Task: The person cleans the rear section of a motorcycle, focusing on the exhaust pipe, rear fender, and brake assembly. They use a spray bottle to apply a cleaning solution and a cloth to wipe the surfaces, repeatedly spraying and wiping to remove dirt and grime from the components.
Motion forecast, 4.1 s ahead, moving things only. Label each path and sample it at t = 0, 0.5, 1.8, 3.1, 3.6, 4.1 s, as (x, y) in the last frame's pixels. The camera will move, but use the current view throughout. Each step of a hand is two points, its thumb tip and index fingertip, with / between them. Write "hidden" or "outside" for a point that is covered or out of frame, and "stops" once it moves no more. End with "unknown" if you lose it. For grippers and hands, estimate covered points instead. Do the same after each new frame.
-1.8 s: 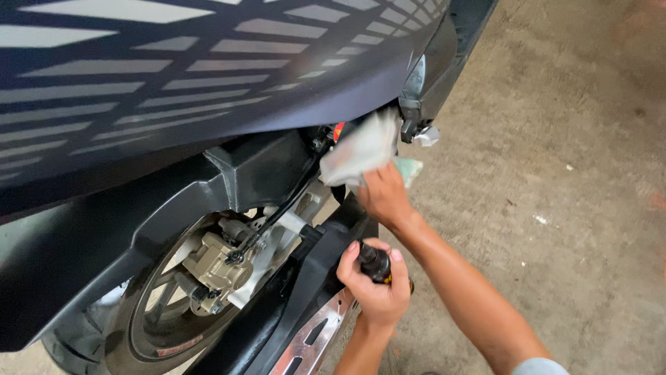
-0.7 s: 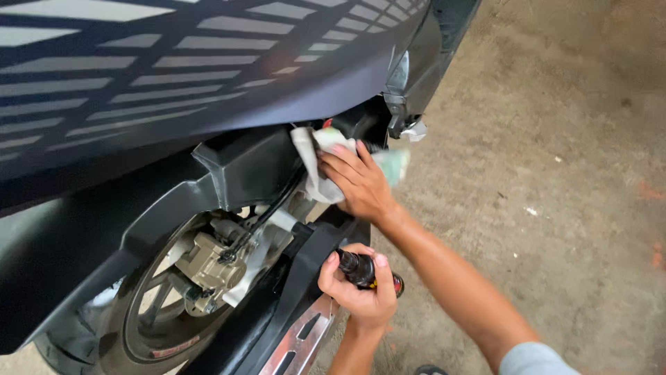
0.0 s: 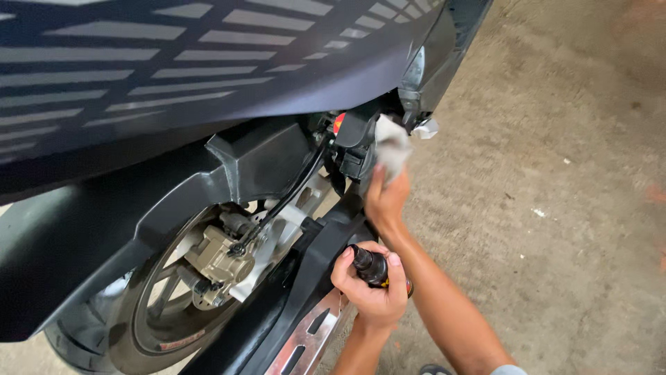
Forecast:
small black spray bottle: (376, 270) (374, 266) (382, 227) (383, 214) stops
white-grey wiping cloth: (390, 146) (408, 152) (391, 156) (392, 158) (386, 198) (380, 202)
left hand: (394, 255)/(352, 249) (391, 253)/(349, 245) (399, 218)/(367, 204) (398, 203)/(368, 185) stops
right hand: (380, 160)/(382, 152) (397, 167)/(392, 154) (392, 161)/(380, 157) (387, 172)/(381, 172) (394, 145)/(387, 150) (393, 148)/(388, 155)

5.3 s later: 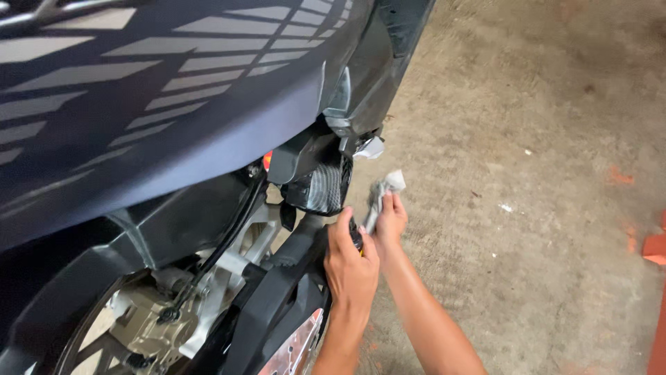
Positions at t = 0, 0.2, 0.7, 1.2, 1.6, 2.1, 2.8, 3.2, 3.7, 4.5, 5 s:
small black spray bottle: (356, 235) (354, 233) (362, 244) (363, 247) (360, 248) (360, 252) (359, 259) (358, 254) (360, 255) (351, 270) (350, 268)
white-grey wiping cloth: (385, 192) (391, 200) (349, 178) (347, 174) (346, 211) (343, 182) (342, 219) (338, 220) (340, 213) (334, 185) (323, 188)
left hand: (361, 228)/(345, 209) (358, 228)/(346, 208) (371, 237)/(356, 219) (372, 237)/(355, 223) (370, 235)/(353, 222) (370, 242)/(350, 231) (369, 240)/(351, 231) (370, 239)/(351, 229) (371, 240)/(352, 231) (369, 252)/(340, 262) (368, 251)/(340, 260)
right hand: (386, 193)/(380, 187) (398, 198)/(392, 191) (348, 196)/(355, 208) (348, 181)/(348, 178) (354, 152)/(353, 159) (345, 193)/(342, 190) (344, 173)/(344, 168) (345, 170)/(345, 164) (348, 175)/(348, 169) (336, 191)/(338, 186) (329, 205)/(325, 202)

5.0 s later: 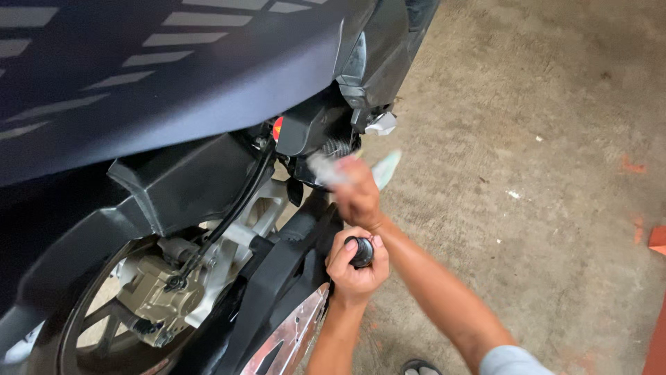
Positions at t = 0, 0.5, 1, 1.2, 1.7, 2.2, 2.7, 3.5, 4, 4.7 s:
small black spray bottle: (360, 252) (368, 253) (362, 256) (363, 255) (359, 263) (364, 271) (364, 277) (366, 268) (368, 269) (370, 274)
white-grey wiping cloth: (335, 170) (367, 193) (362, 198) (356, 188) (335, 182) (321, 195) (351, 220) (330, 165) (326, 179) (343, 181)
left hand: (379, 236)/(350, 242) (384, 238)/(358, 242) (380, 240)/(350, 248) (381, 241)/(352, 247) (380, 249)/(344, 261) (386, 256)/(351, 261) (388, 260)/(350, 263) (391, 258)/(353, 261) (392, 255)/(356, 255) (394, 262)/(362, 253)
right hand: (340, 187)/(336, 184) (369, 136)/(362, 132) (369, 135)/(360, 126) (372, 186)/(360, 162) (348, 217)/(330, 206) (336, 205)/(325, 193) (347, 197)/(343, 197) (320, 196)/(303, 183) (332, 202)/(314, 199) (345, 206)/(332, 201)

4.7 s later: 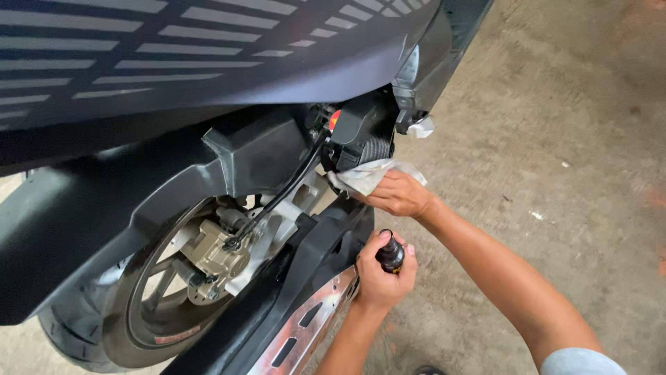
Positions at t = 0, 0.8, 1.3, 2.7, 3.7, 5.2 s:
small black spray bottle: (390, 254) (386, 258) (386, 254) (364, 313) (346, 318) outside
white-grey wiping cloth: (369, 175) (363, 149) (348, 153) (296, 208) (292, 209) (203, 331)
left hand: (412, 247)/(386, 233) (411, 254)/(378, 238) (410, 252)/(378, 238) (385, 286)/(346, 297) (368, 291)/(323, 299) outside
right hand: (369, 199)/(358, 192) (372, 150)/(373, 125) (344, 92)/(342, 77) (302, 218)/(327, 202) (310, 213)/(324, 203) (194, 347)/(230, 323)

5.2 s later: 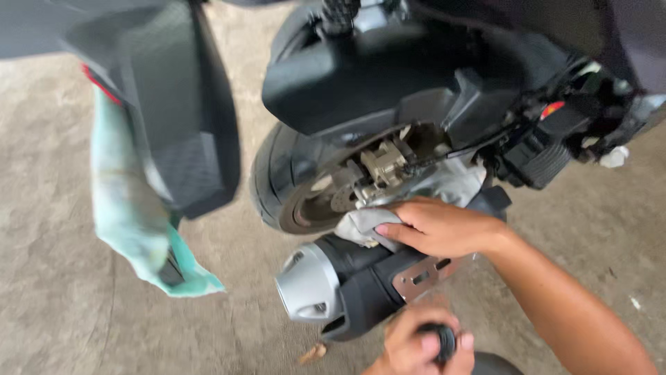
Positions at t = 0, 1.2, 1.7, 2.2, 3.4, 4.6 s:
small black spray bottle: (439, 343) (432, 337) (258, 326) (231, 277) (231, 293) (255, 264)
white-grey wiping cloth: (375, 224) (461, 180) (314, 230) (290, 236) (269, 274) (306, 241)
left hand: (465, 328)/(423, 329) (459, 326)/(444, 326) (292, 321)/(262, 292) (257, 281)/(233, 243) (249, 277)/(246, 256) (270, 253)/(267, 238)
right hand: (375, 230)/(388, 232) (376, 201)/(389, 207) (317, 218)/(321, 236) (305, 234)/(321, 244) (274, 270)/(296, 272) (297, 358)/(261, 338)

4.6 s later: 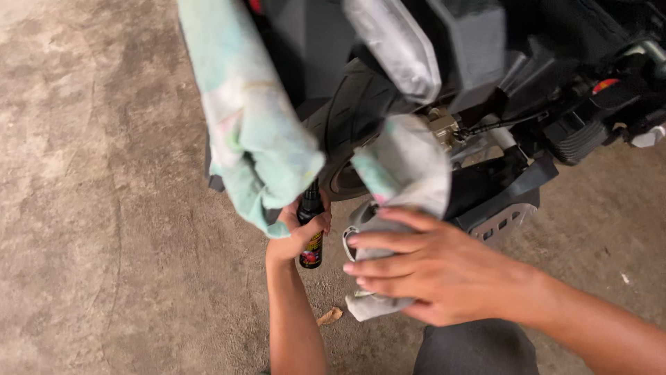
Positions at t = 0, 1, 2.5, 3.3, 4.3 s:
small black spray bottle: (310, 231) (326, 211) (327, 271) (328, 320) (300, 283)
white-grey wiping cloth: (401, 198) (456, 166) (502, 315) (399, 283) (397, 278)
left hand: (325, 220)/(322, 206) (343, 206)/(331, 163) (348, 278)/(346, 248) (350, 318)/(341, 298) (323, 279)/(294, 255)
right hand: (396, 310)/(362, 291) (446, 175)/(446, 188) (591, 360)/(556, 325) (443, 309)/(423, 269) (449, 254)/(430, 218)

